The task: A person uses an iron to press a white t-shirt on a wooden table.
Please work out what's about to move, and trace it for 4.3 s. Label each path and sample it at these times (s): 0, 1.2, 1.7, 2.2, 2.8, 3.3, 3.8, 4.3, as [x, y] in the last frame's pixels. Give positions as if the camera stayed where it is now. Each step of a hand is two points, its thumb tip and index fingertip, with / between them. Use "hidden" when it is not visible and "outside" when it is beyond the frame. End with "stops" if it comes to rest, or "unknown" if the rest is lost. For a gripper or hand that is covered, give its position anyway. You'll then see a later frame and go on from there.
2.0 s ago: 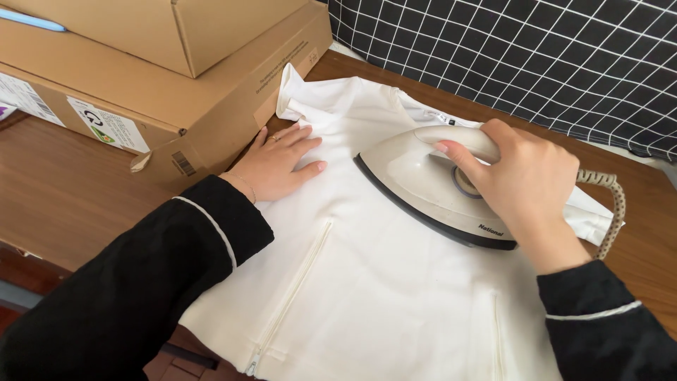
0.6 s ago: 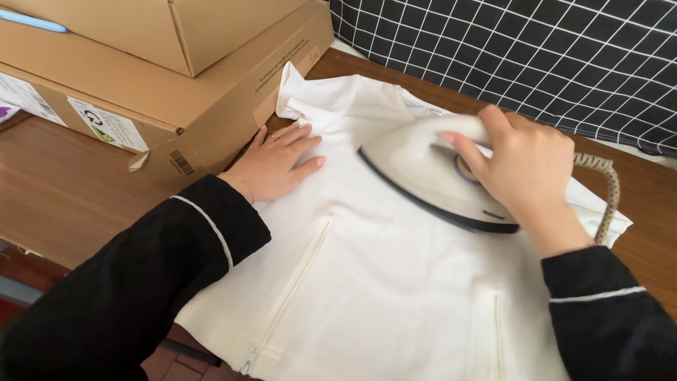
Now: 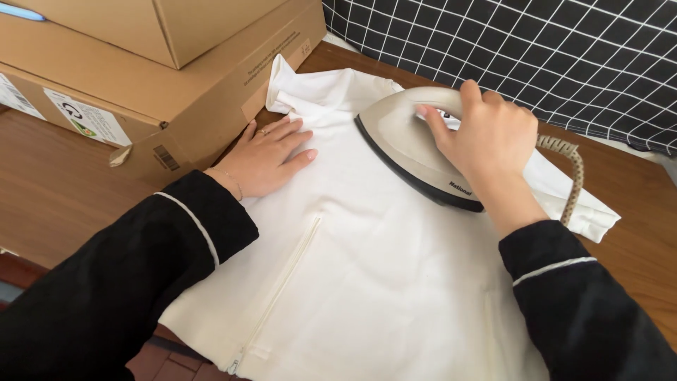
white electric iron: [423, 146] [392, 151] [379, 147] [372, 149] [368, 148] [368, 149] [368, 146] [421, 162]
left hand: [313, 152]/[311, 138] [287, 101]/[299, 97] [290, 101]/[302, 104] [275, 91]/[294, 98] [275, 93]/[294, 100] [277, 92]/[287, 96] [281, 98]/[294, 103] [300, 115]/[295, 110]
right hand: [424, 109]/[468, 104] [393, 115]/[427, 108] [379, 109]/[414, 102] [372, 114]/[403, 103] [365, 111]/[394, 100] [361, 112]/[394, 101] [362, 101]/[395, 100] [434, 109]/[454, 128]

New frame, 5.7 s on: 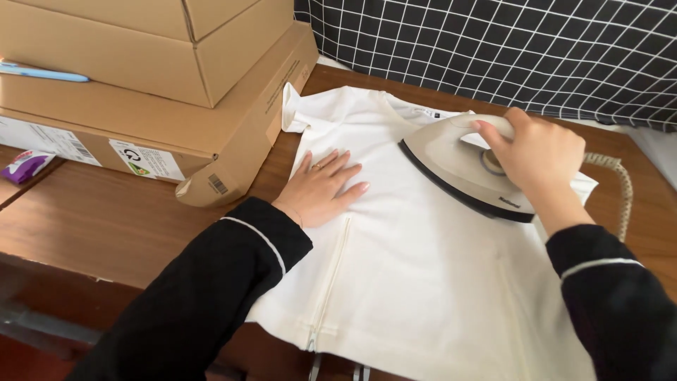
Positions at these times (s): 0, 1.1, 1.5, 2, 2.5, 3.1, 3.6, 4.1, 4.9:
white electric iron: [471, 167] [473, 165] [475, 166] [486, 175] [479, 178] [474, 181] [465, 167] [468, 166] [449, 169]
left hand: [365, 187]/[360, 169] [329, 154]/[329, 156] [327, 151]/[324, 153] [331, 158]/[325, 161] [353, 169]/[349, 152] [364, 188]/[361, 166] [361, 184]/[357, 166] [361, 189]/[358, 167] [365, 193]/[354, 165]
right hand: [478, 121]/[510, 138] [474, 129]/[513, 137] [475, 128]/[516, 135] [489, 145]/[516, 144] [483, 149]/[502, 142] [479, 151]/[493, 155] [467, 135]/[504, 139] [463, 131]/[502, 148] [445, 140]/[494, 141]

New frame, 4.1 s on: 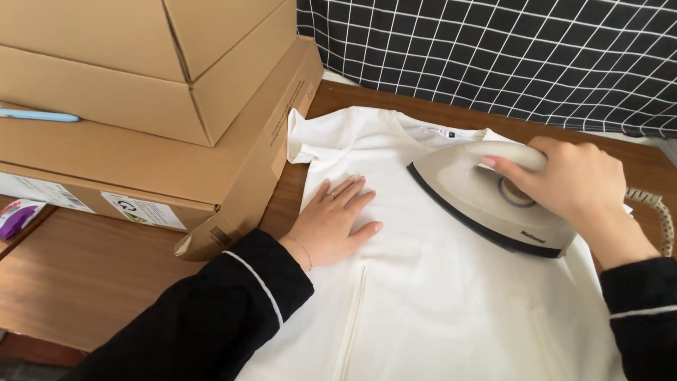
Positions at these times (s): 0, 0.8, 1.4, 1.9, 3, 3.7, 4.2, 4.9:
white electric iron: [494, 197] [473, 199] [485, 191] [511, 194] [516, 202] [526, 220] [527, 212] [534, 231]
right hand: [489, 160]/[533, 177] [468, 169]/[522, 170] [496, 148]/[523, 158] [517, 156]/[550, 157] [526, 166]/[559, 170] [542, 192]/[564, 184] [541, 174]/[569, 178] [551, 202]/[568, 199]

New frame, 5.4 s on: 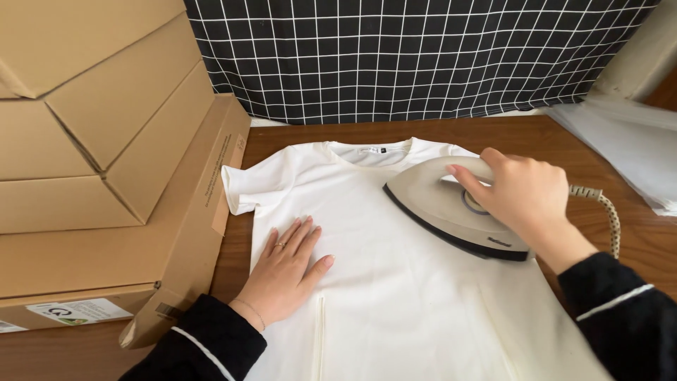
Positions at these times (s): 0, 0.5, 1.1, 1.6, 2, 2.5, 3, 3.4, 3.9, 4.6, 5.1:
white electric iron: [458, 206] [459, 205] [460, 206] [463, 218] [433, 281] [410, 234] [418, 248] [401, 221] [430, 318] [421, 236] [407, 199]
right hand: [455, 170]/[494, 181] [455, 170]/[499, 175] [459, 175]/[491, 174] [458, 193]/[473, 193] [416, 209]/[440, 231] [398, 173]/[428, 203] [415, 232]/[417, 214] [384, 194]/[413, 189] [402, 266]/[432, 282] [411, 195]/[434, 206] [395, 151]/[421, 154]

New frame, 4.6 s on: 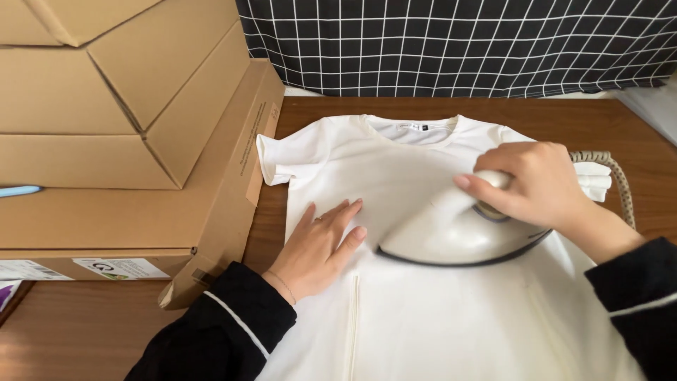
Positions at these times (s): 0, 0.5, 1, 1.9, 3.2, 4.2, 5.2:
white electric iron: [465, 222] [452, 182] [461, 190] [372, 146] [403, 222] [403, 222] [501, 192]
left hand: [361, 231]/[361, 205] [364, 231]/[357, 208] [360, 231]/[344, 200] [354, 226]/[339, 196] [359, 224]/[335, 187] [356, 228]/[335, 195] [358, 235]/[336, 196]
right hand: [463, 177]/[486, 192] [446, 128]/[473, 133] [440, 173]/[454, 158] [355, 106]/[366, 108] [444, 164]/[434, 143] [568, 215]/[517, 206] [507, 154]/[507, 167]

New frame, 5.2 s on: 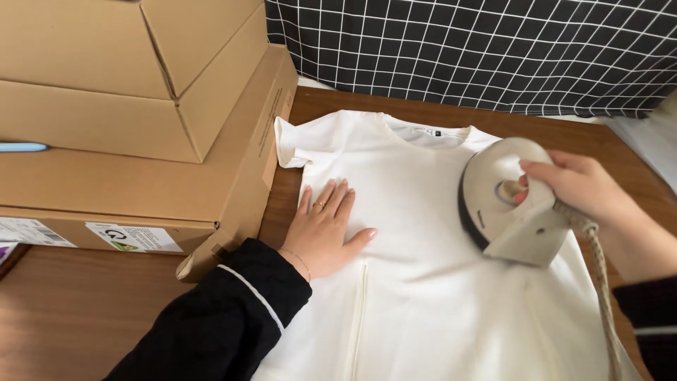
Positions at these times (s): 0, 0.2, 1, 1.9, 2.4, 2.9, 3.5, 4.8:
white electric iron: [512, 201] [510, 171] [422, 224] [394, 181] [394, 181] [394, 181] [384, 168] [448, 214]
left hand: [373, 230]/[351, 191] [372, 231]/[350, 192] [360, 214]/[345, 188] [360, 219]/[345, 197] [497, 302]/[488, 306] [358, 222]/[347, 229] [355, 210]/[344, 185] [334, 201]/[331, 181]
right hand: [523, 165]/[521, 177] [517, 134]/[525, 137] [431, 196]/[407, 183] [489, 203]/[473, 172] outside/[526, 360] [539, 267]/[526, 220] [386, 138]/[395, 130] [456, 176]/[439, 187]

